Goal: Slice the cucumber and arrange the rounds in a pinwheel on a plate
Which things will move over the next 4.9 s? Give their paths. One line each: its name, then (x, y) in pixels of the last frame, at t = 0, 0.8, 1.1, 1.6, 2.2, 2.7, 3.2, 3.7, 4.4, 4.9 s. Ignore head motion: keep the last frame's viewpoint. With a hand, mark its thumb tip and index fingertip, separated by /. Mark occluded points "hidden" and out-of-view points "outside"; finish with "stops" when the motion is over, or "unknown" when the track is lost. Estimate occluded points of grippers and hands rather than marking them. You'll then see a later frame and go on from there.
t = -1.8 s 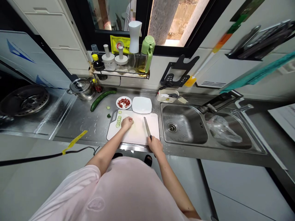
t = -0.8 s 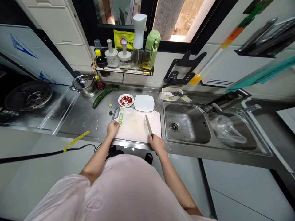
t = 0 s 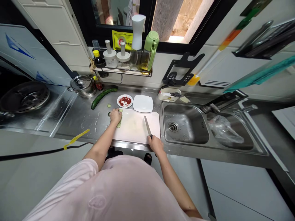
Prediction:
black-handled kitchen knife: (148, 128) (148, 128) (148, 128) (140, 129) (138, 129) (138, 128) (138, 128) (139, 128) (138, 128) (140, 131)
thin cucumber round: (121, 110) (128, 113) (133, 119) stops
left hand: (121, 112)/(119, 110) (126, 114)/(126, 112) (130, 118)/(132, 117) stops
right hand: (149, 136)/(151, 139) (149, 136)/(151, 139) (149, 136)/(151, 139) (143, 137)/(145, 140) (141, 137)/(143, 139) (142, 137)/(144, 139) (142, 136)/(143, 138) (142, 137)/(144, 138) (142, 136)/(143, 137) (144, 139)/(146, 141)

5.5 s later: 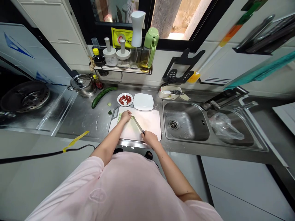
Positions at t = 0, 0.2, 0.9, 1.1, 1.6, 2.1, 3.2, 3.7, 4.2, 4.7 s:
black-handled kitchen knife: (139, 126) (140, 127) (140, 126) (140, 126) (142, 130) (143, 134) (141, 132) (142, 129) (156, 126) (157, 125)
thin cucumber round: (133, 117) (133, 117) (132, 117) (133, 117) (133, 117) (133, 118) (118, 126) (118, 125) stops
left hand: (131, 116)/(131, 114) (130, 116)/(131, 114) (131, 116)/(131, 114) (131, 116)/(131, 114) (130, 115)/(131, 114) (132, 118)/(133, 116) (117, 126)/(116, 124) (117, 127)/(117, 125) (117, 127)/(117, 125) (118, 124)/(117, 122)
right hand: (143, 134)/(144, 135) (144, 135)/(146, 137) (143, 133)/(144, 135) (143, 134)/(144, 135) (145, 138)/(147, 140) (145, 139)/(147, 142) (145, 138)/(147, 141) (145, 137)/(147, 140) (157, 131)/(156, 135) (157, 132)/(161, 132)

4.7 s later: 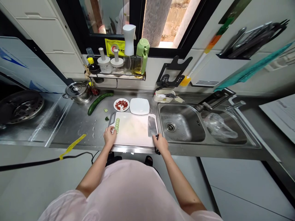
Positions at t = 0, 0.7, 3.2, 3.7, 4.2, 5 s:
white square plate: (140, 106) (140, 106) (139, 111) (136, 119) (134, 123) (134, 125)
left hand: (115, 130)/(114, 128) (127, 119)/(126, 117) (129, 115)/(129, 117) (125, 125)/(124, 127) (124, 131)/(124, 132) (124, 135)/(123, 136)
right hand: (154, 136)/(158, 136) (155, 126)/(158, 125) (150, 115)/(151, 116) unknown

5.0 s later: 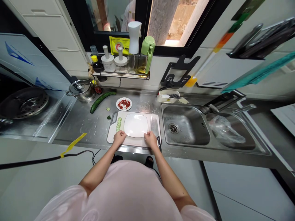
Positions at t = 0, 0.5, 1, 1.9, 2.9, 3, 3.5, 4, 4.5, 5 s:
thin cucumber round: (118, 129) (118, 129) (118, 129) (117, 130) (125, 127) (127, 127) (133, 127) (136, 124) (136, 123) (135, 121)
left hand: (125, 134)/(125, 135) (125, 134)/(125, 135) (124, 133)/(123, 135) (118, 131)/(116, 132) (124, 127)/(123, 125) (126, 126)/(125, 124) (133, 127)/(132, 125) (131, 124)/(133, 130) (136, 122)/(135, 125) (136, 122)/(135, 122)
right hand: (146, 134)/(147, 135) (146, 134)/(147, 135) (146, 133)/(148, 134) (149, 133)/(149, 133) (145, 128)/(146, 130) (143, 127)/(143, 128) (135, 126)/(134, 126) (139, 124)/(138, 124) stops

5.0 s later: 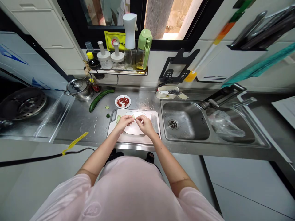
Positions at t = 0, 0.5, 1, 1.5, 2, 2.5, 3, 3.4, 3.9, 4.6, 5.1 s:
left hand: (135, 119)/(134, 119) (135, 116)/(134, 117) (135, 115)/(134, 115) (134, 114)/(133, 114) (133, 114)/(133, 114) (133, 115)/(133, 114) (133, 115)/(133, 114) (133, 115)/(133, 114) (133, 115)/(133, 115) (123, 126)/(123, 125) (118, 130)/(116, 129)
right hand: (137, 120)/(136, 121) (137, 118)/(136, 118) (137, 116)/(136, 116) (137, 116)/(136, 115) (137, 116)/(136, 115) (137, 115)/(136, 115) (137, 116)/(137, 116) (137, 116)/(137, 116) (137, 117)/(137, 117) (140, 127)/(139, 127) (143, 129)/(141, 130)

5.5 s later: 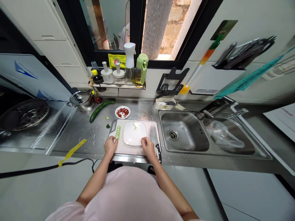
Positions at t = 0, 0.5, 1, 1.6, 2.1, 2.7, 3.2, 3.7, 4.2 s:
thin cucumber round: (117, 138) (117, 138) (125, 131) (131, 129) (132, 129) (131, 133) (131, 133) (130, 131) (131, 131)
left hand: (117, 139)/(115, 139) (118, 139)/(117, 140) (125, 132)/(122, 132) (129, 131)/(127, 129) (128, 130)/(131, 134) (131, 132)/(133, 136) (130, 133)/(128, 131) (131, 133)/(127, 129) (132, 132)/(128, 128)
right hand: (143, 140)/(141, 141) (143, 141)/(141, 141) (141, 138)/(140, 139) (136, 129)/(135, 127) (134, 127)/(134, 128) (134, 131)/(133, 132) stops

